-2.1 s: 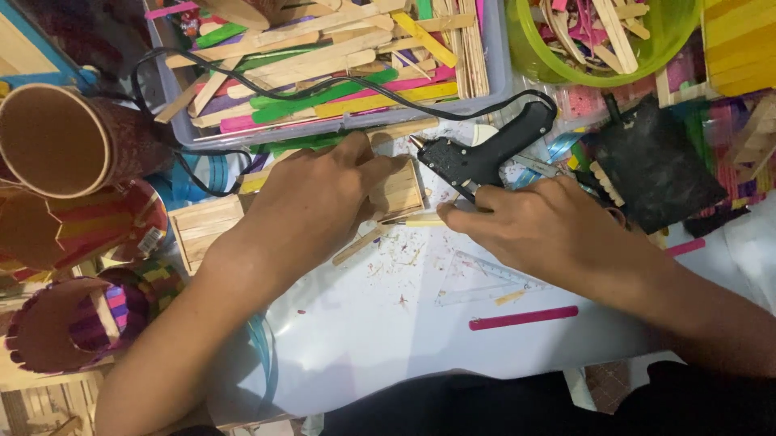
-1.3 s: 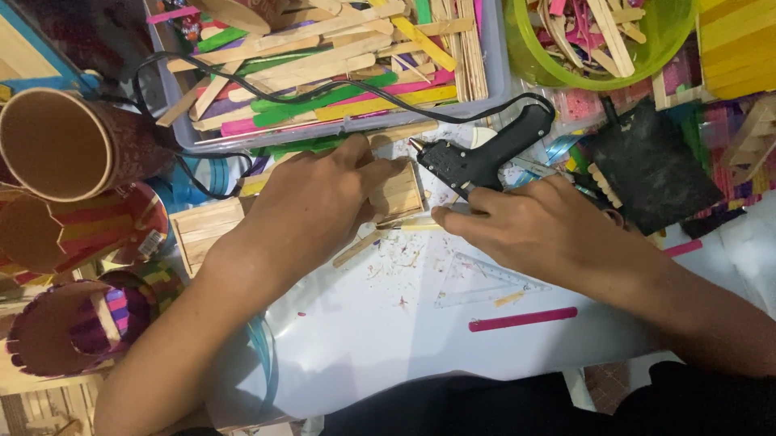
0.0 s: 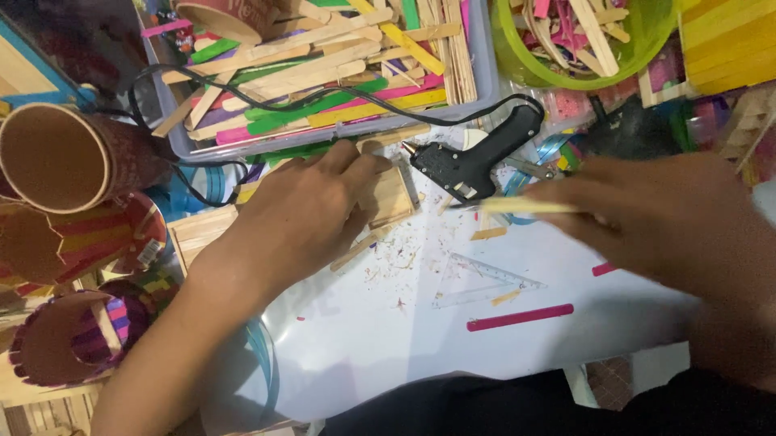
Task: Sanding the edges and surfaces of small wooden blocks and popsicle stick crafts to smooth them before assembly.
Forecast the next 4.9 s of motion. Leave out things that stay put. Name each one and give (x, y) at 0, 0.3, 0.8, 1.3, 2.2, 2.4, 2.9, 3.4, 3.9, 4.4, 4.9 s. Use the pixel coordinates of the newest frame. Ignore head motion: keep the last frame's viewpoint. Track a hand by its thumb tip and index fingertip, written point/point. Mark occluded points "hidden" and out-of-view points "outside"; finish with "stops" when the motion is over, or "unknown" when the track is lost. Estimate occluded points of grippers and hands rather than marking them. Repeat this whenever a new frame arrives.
pale yellow utility knife: (527, 207) (648, 154) (678, 161) stops
small shallow popsicle-stick tray: (386, 197) (389, 207) (448, 283) (439, 242) (435, 220) (445, 221) (456, 247) (434, 248) (415, 260) (440, 222) hidden
black sandpaper sheet with green backing: (637, 136) (637, 136) (637, 136) (637, 136) (637, 136) (637, 136) (637, 136) (637, 136) (691, 185) (677, 215) (419, 225)
left hand: (362, 202)/(382, 164) (360, 211)/(361, 206) (449, 277)/(471, 240) (442, 255)/(448, 236) (434, 230)/(429, 201) (442, 241)/(426, 219) (438, 243)/(452, 229) (403, 241)/(436, 230) (406, 233)/(418, 214) (448, 234)/(445, 174) (404, 219)/(409, 186)
right hand: (553, 223)/(526, 186) (649, 176)/(659, 131) (473, 356)/(449, 249) (490, 309)/(487, 233) (642, 50)/outside (484, 294)/(483, 209) (475, 272)/(486, 238) (678, 215)/(694, 213) (735, 218)/(755, 202) (693, 238)/outside (526, 290)/(469, 228)

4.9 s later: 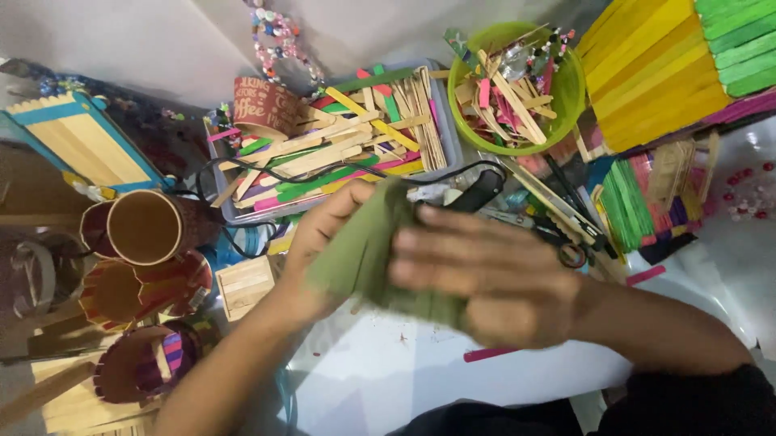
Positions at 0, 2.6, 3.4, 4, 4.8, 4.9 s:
small shallow popsicle-stick tray: hidden (377, 251) (394, 221) (373, 273) (396, 309) (381, 292)
black sandpaper sheet with green backing: (386, 257) (410, 182) (460, 230) (393, 210) (480, 165) (494, 157)
left hand: (382, 256)/(385, 232) (385, 224)/(396, 225) (412, 232)/(418, 215) (375, 244)/(398, 236) (395, 289)/(409, 295) (374, 275)/(392, 283)
right hand: (461, 299)/(422, 258) (437, 181)/(426, 144) (467, 203)/(438, 189) (425, 307)/(389, 276) (475, 131)/(444, 136) (534, 157)/(501, 81)

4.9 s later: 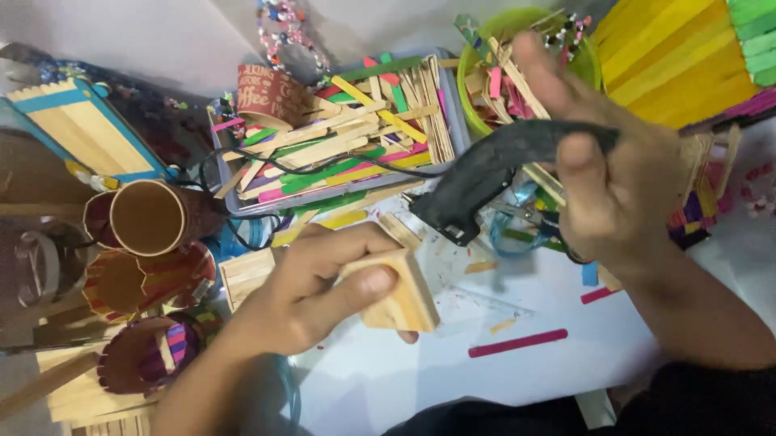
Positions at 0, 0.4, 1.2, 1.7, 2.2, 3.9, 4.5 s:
small shallow popsicle-stick tray: (393, 291) hidden hidden (382, 213) (382, 277) (374, 263) (374, 248)
black sandpaper sheet with green backing: (515, 151) (393, 264) (392, 232) (567, 103) (409, 208) (461, 141) (403, 199)
left hand: (386, 273)/(403, 281) (375, 278)/(392, 286) (335, 219)/(364, 183) (392, 228)/(384, 176) (384, 242)/(394, 206) (365, 204)/(385, 221) (405, 288)/(418, 205)
right hand: (555, 152)/(519, 72) (426, 354)/(389, 333) (450, 329)/(395, 296) (606, 178)/(596, 100) (417, 300)/(391, 282) (494, 149)/(474, 101) (404, 274)/(389, 252)

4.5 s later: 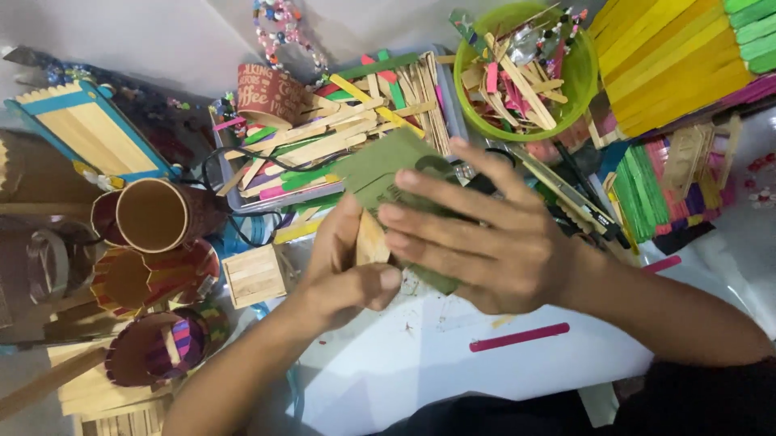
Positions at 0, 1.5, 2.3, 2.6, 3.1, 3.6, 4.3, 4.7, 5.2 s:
small shallow popsicle-stick tray: (372, 242) (388, 265) hidden hidden hidden hidden hidden hidden (383, 290)
black sandpaper sheet with green backing: (400, 194) (399, 214) (375, 209) (378, 218) (366, 208) (366, 230) (366, 218) (364, 218) (431, 178)
left hand: (403, 281)/(415, 199) (416, 254)/(386, 232) (411, 260)/(403, 223) (409, 251)/(404, 214) (419, 266)/(408, 212) (392, 237)/(348, 227) (412, 267)/(408, 231) (394, 258)/(395, 235) (426, 291)/(395, 262)
right hand: (402, 267)/(387, 245) (430, 295)/(395, 247) (416, 298)/(374, 249) (413, 311)/(369, 257) (403, 302)/(365, 262) (400, 305)/(368, 264) (413, 319)/(363, 266) (412, 315)/(362, 261) (485, 180)/(439, 129)

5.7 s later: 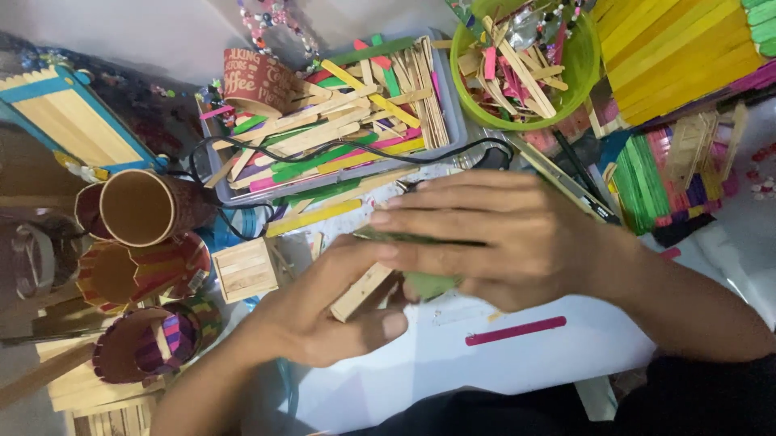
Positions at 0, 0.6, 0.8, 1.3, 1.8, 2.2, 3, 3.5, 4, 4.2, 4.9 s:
small shallow popsicle-stick tray: (365, 291) (373, 309) (371, 290) (424, 283) (402, 233) (378, 253) (372, 281) (370, 284) (367, 287) (372, 275) (368, 253)
black sandpaper sheet with green backing: (427, 260) (496, 317) (540, 328) (513, 304) (522, 162) (384, 184) (381, 197) (380, 223) (378, 211) (375, 180) (371, 245)
left hand: (405, 314)/(410, 288) (344, 279)/(416, 347) (314, 270)/(425, 318) (396, 341)/(440, 256) (411, 268)/(413, 193) (374, 211)/(392, 191) (377, 211)/(393, 242) (385, 217)/(392, 251) (393, 219)/(401, 244) (388, 230)/(397, 249) (392, 223)/(417, 222)
right hand: (449, 273)/(388, 243) (497, 268)/(427, 285) (490, 283)/(443, 264) (462, 287)/(440, 237) (537, 139)/(541, 115) (400, 265)/(378, 246) (401, 301)/(365, 294) (404, 301)/(372, 280) (393, 308)/(363, 296) (402, 259)/(376, 249) (408, 305)/(364, 287)

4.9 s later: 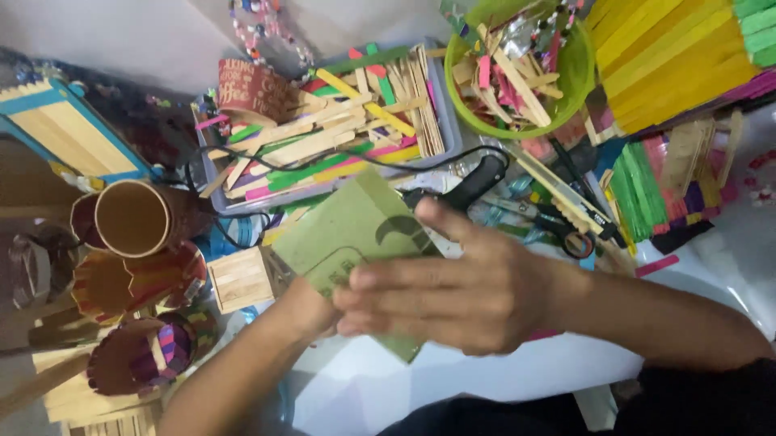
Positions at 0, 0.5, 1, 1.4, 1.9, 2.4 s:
small shallow popsicle-stick tray: (360, 261) (356, 244) (372, 270) (382, 286) (375, 280) (303, 251)
black sandpaper sheet with green backing: (364, 252) (431, 237) (451, 235) (459, 266) (447, 238) (388, 276)
left hand: (385, 229)/(411, 227) (352, 237)/(356, 218) (380, 321)/(374, 287) (400, 328)/(371, 304) (395, 311)/(362, 305) (351, 260)/(288, 199)
right hand: (401, 312)/(356, 294) (465, 208)/(423, 192) (427, 270)/(421, 270) (436, 271)/(420, 274) (429, 307)/(421, 262) (451, 291)/(403, 245)

